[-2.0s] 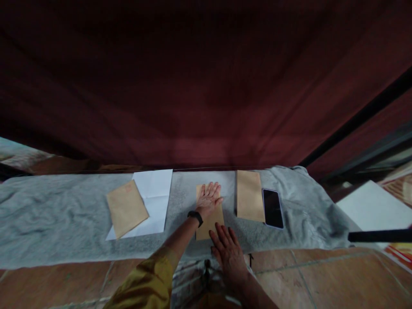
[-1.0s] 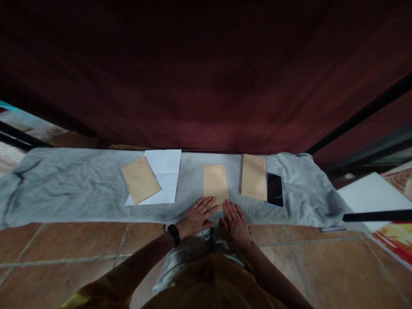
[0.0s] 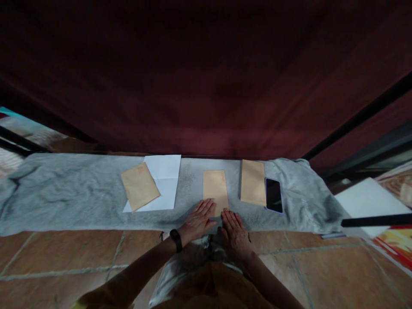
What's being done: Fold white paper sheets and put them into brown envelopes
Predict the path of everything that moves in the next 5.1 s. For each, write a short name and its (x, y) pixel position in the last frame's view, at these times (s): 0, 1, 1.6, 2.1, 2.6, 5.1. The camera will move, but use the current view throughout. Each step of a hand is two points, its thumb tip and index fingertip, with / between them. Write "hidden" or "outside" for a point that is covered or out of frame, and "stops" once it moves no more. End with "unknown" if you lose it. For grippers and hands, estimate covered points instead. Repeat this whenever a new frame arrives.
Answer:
left hand: (215, 223)/(216, 206) (223, 202)/(226, 191) (215, 221)/(220, 209) (215, 211)/(221, 200) (208, 204)/(212, 209) (243, 204)/(237, 196)
right hand: (224, 230)/(221, 214) (224, 227)/(219, 215) (230, 220)/(228, 207) (227, 210)/(221, 201) (215, 223)/(211, 209) unknown

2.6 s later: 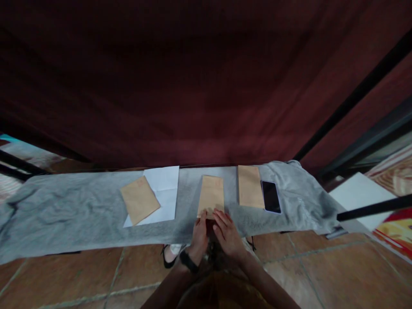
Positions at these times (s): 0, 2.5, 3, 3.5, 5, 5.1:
brown envelope: (211, 197) hidden (251, 185) stops
white paper sheet: (158, 194) (158, 194) (158, 194) (158, 194) (194, 204) (194, 204)
left hand: (208, 210)/(212, 215) (242, 207)/(236, 201) (235, 217)/(232, 215) (212, 217)/(213, 215) (212, 226)/(215, 220) (214, 227)/(217, 221)

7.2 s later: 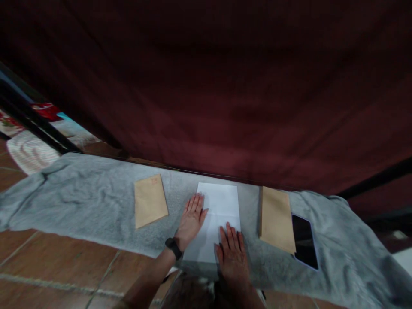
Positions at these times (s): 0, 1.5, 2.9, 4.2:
white paper sheet: (216, 219) (216, 221) (215, 235) (219, 231)
left hand: (206, 212)/(204, 199) (205, 252)/(202, 230) (185, 262)/(190, 260) (229, 254)/(230, 234)
right hand: (218, 247)/(220, 230) (232, 251)/(231, 233) (249, 258)/(239, 239) (241, 270)/(235, 247)

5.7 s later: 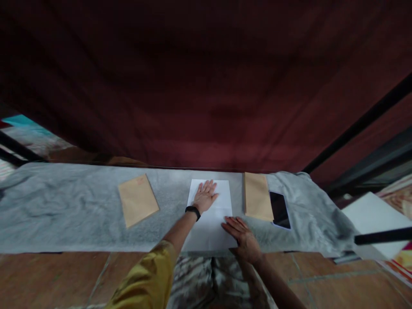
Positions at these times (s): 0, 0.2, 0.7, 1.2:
left hand: (217, 195)/(216, 185) (206, 191)/(205, 183) (187, 222)/(194, 215) (184, 229)/(184, 231)
right hand: (229, 249)/(222, 226) (228, 247)/(222, 225) (231, 232)/(224, 225) (230, 228)/(226, 222)

